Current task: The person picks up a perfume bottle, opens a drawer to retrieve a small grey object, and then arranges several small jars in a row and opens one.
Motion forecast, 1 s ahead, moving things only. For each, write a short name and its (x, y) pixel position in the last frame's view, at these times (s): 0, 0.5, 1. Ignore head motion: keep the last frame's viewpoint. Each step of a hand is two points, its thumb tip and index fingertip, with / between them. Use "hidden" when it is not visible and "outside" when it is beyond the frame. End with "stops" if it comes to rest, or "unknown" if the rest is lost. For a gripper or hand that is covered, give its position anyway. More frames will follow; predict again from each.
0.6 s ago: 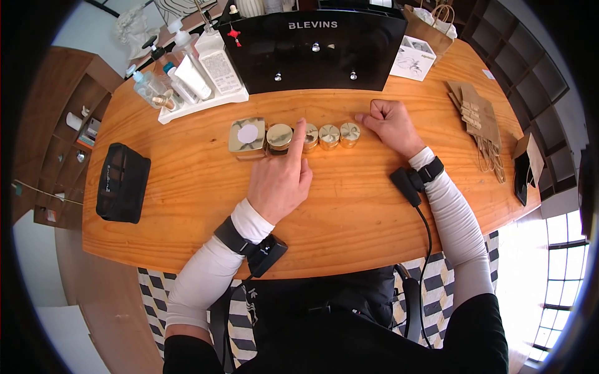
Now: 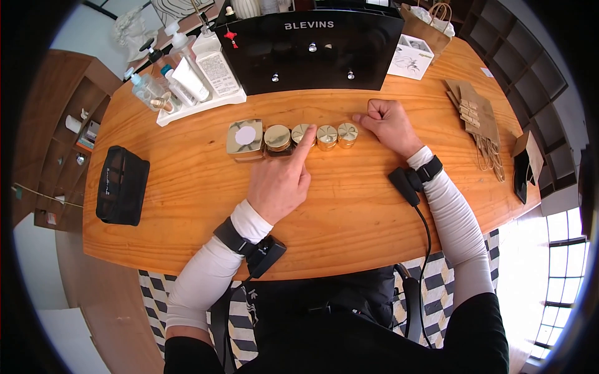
left hand: (297, 167)/(312, 125) (306, 169)/(332, 129) (308, 170)/(329, 129)

